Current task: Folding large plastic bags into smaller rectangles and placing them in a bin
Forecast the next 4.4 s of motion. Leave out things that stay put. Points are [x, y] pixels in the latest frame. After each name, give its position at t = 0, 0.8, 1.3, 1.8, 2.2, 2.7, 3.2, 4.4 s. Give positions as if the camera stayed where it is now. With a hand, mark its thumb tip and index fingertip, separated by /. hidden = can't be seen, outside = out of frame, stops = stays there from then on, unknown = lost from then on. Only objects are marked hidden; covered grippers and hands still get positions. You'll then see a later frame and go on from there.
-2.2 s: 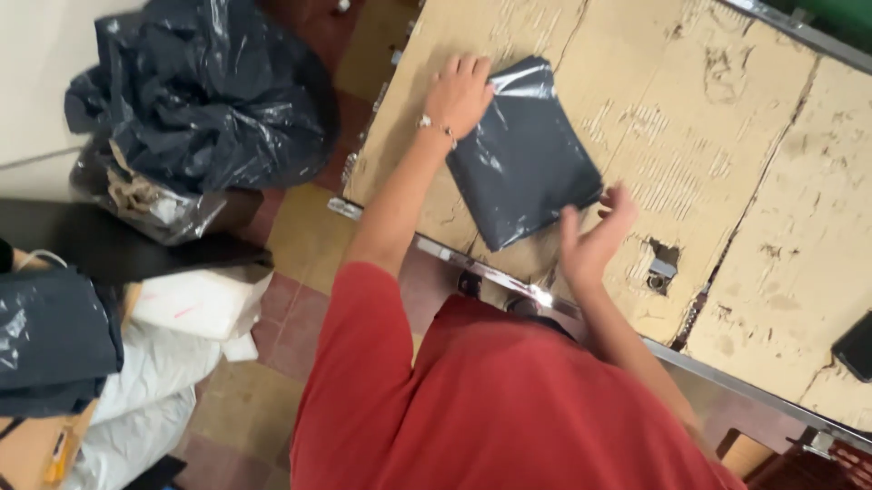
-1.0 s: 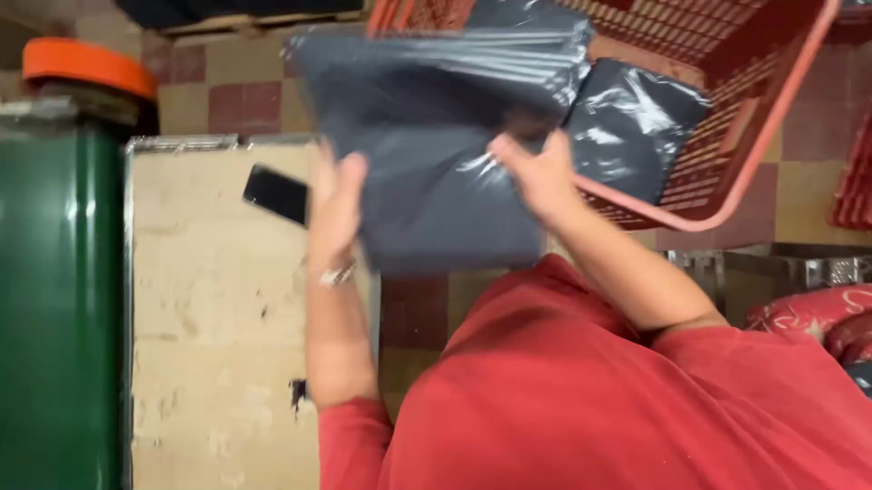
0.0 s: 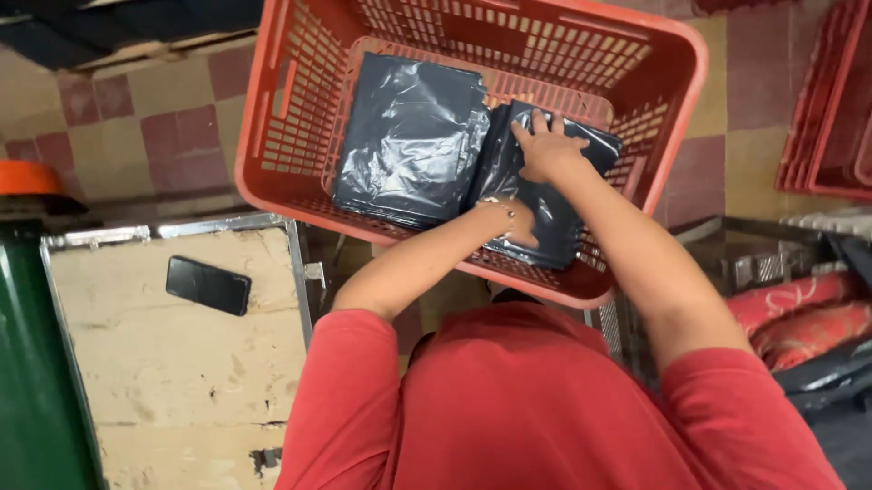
stack of folded black plastic bags: [542, 184] [459, 290] hidden hidden hidden hidden hidden hidden
left hand: [525, 223]/[511, 222] [439, 332]/[454, 314] outside outside outside outside outside outside
right hand: [522, 176]/[517, 129] [438, 218]/[421, 182] [242, 460]/[224, 453] [233, 450]/[219, 427] [174, 457]/[169, 444] [98, 434]/[104, 426] [47, 428]/[76, 414] outside/[284, 476]

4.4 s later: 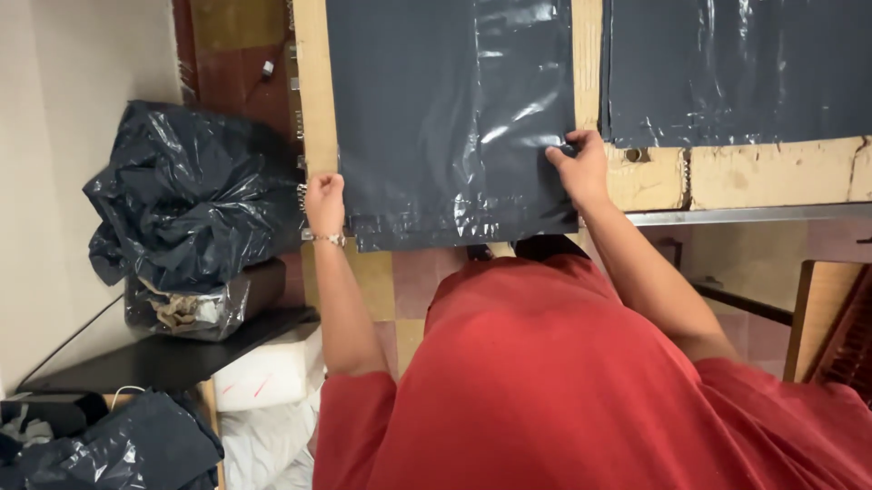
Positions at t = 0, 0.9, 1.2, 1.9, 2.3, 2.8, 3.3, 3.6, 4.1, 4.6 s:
black plastic bag: [454, 109] [468, 110] [480, 162] [463, 24] outside outside [483, 73] [484, 65] [482, 68] [484, 121]
left hand: [340, 173]/[335, 175] [373, 183]/[351, 161] [315, 316]/[320, 321] [363, 28]/[341, 31] [445, 7]/outside [463, 7]/outside [335, 45]/[351, 46] [385, 153]/[364, 112] [385, 165]/[384, 154] [459, 235]/[454, 231]
right hand: [550, 148]/[571, 134] [570, 145]/[582, 108] [712, 234]/[689, 212] outside outside outside [597, 75]/[591, 54] [602, 109]/[589, 69] [592, 128]/[584, 123] [472, 210]/[455, 189]

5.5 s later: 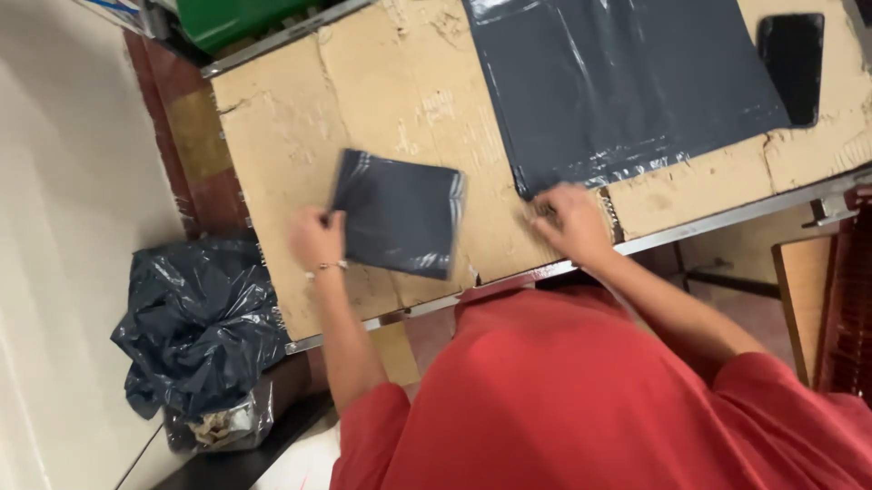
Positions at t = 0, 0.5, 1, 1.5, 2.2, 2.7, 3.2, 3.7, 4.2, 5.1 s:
black plastic bag: [398, 214] [357, 212] stops
black plastic bag: [620, 82] [608, 74] [597, 80] [627, 190] [535, 104] [543, 99] [547, 84] [568, 149] [574, 138] [645, 159]
left hand: [346, 214]/[326, 215] [518, 163]/[538, 123] [608, 199]/[631, 196] [588, 236]/[596, 229] [440, 22]/[420, 25] [452, 23]/[430, 15] [560, 65]/[568, 61] [464, 105]/[466, 104] [534, 220]/[530, 210] [600, 109]/[577, 97]
right hand: [526, 225]/[533, 204] [550, 161]/[567, 157] [594, 231]/[598, 226] outside outside outside outside [716, 142]/[691, 126] [595, 203]/[582, 158] [690, 196]/[663, 200]

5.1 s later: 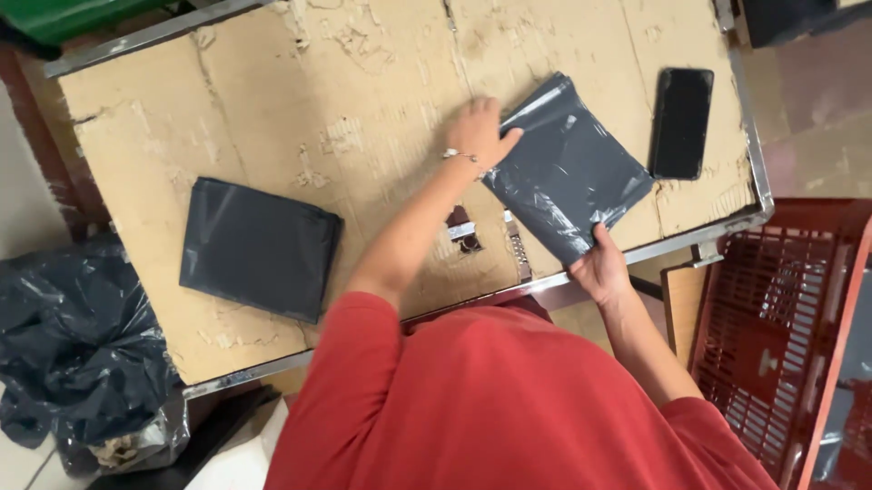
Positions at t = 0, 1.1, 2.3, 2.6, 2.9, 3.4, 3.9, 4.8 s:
black plastic bag: [567, 169] [267, 231] outside outside [829, 311] [855, 323] [851, 319] hidden
left hand: [519, 135]/[497, 120] [208, 219]/[184, 220] outside outside [773, 248]/[760, 235] [786, 323]/[779, 288] [828, 325]/[804, 298] [458, 377]/[457, 365]
right hand: [599, 224]/[576, 224] [317, 256]/[322, 239] outside outside [867, 340]/[858, 339] outside outside [500, 214]/[506, 191]

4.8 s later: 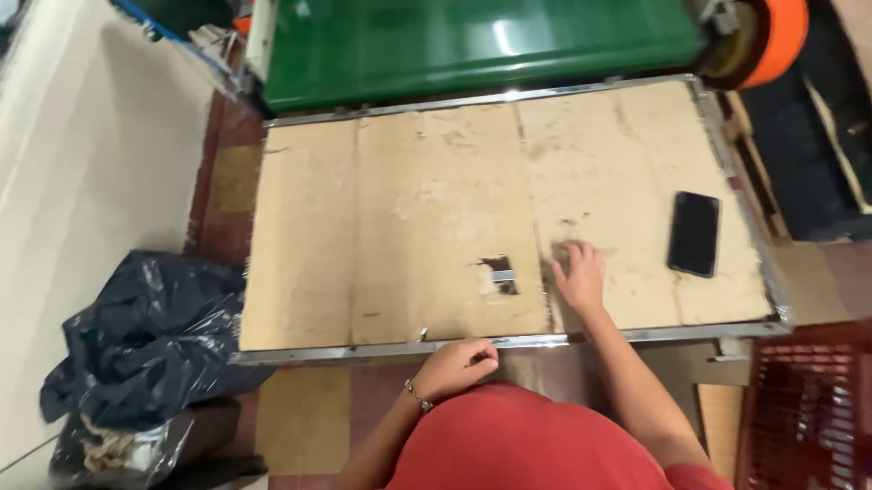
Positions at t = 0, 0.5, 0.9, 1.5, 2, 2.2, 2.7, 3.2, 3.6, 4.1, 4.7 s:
black plastic bag: hidden hidden hidden [366, 45] [353, 132] [308, 202] [341, 187] [355, 190] [352, 181] [362, 168] [356, 195]
left hand: [496, 362]/[496, 361] [393, 226]/[398, 228] [381, 141]/[386, 149] [344, 102]/[364, 108] [342, 246]/[333, 238] [282, 324]/[275, 313] [250, 156]/[252, 150] [282, 272]/[273, 282] [286, 259]/[276, 266] [281, 240]/[272, 248] [291, 300]/[280, 295]
right hand: [554, 262]/[561, 245] [539, 212]/[547, 205] [543, 137]/[547, 139] [551, 72]/[540, 86] [478, 262]/[484, 253] [411, 264]/[427, 232] [438, 231]/[441, 227] [440, 193]/[452, 183] [426, 163]/[443, 153] [427, 148]/[439, 141] [456, 265]/[467, 228]

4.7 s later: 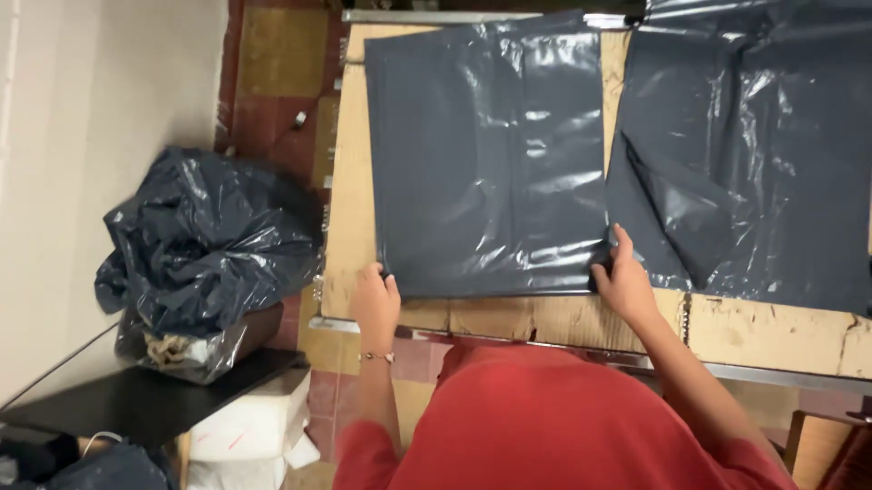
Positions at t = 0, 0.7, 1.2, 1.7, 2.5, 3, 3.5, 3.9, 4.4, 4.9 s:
black plastic bag: [490, 161] [488, 163] [492, 221] [488, 239] [487, 266] [520, 254] [457, 250] stops
black plastic bag: [749, 157] [749, 157] [749, 157] [749, 157] [749, 157] [749, 157] [724, 212] [710, 204] [703, 189] [753, 182]
left hand: [392, 272]/[379, 263] [511, 159]/[508, 133] [371, 166]/[380, 161] [469, 197]/[459, 168] [470, 346]/[464, 338] [450, 244]/[439, 234] [632, 219]/[662, 182] [644, 229]/[667, 232] [652, 314]/[668, 262] [644, 277]/[660, 266]
right hand: [597, 264]/[620, 222] [553, 70]/[576, 25] [579, 237]/[582, 243] [523, 235]/[525, 197] [470, 348]/[463, 322] [555, 296]/[547, 290] [812, 251]/[844, 239] [785, 230]/outside [792, 231]/[838, 233] outside

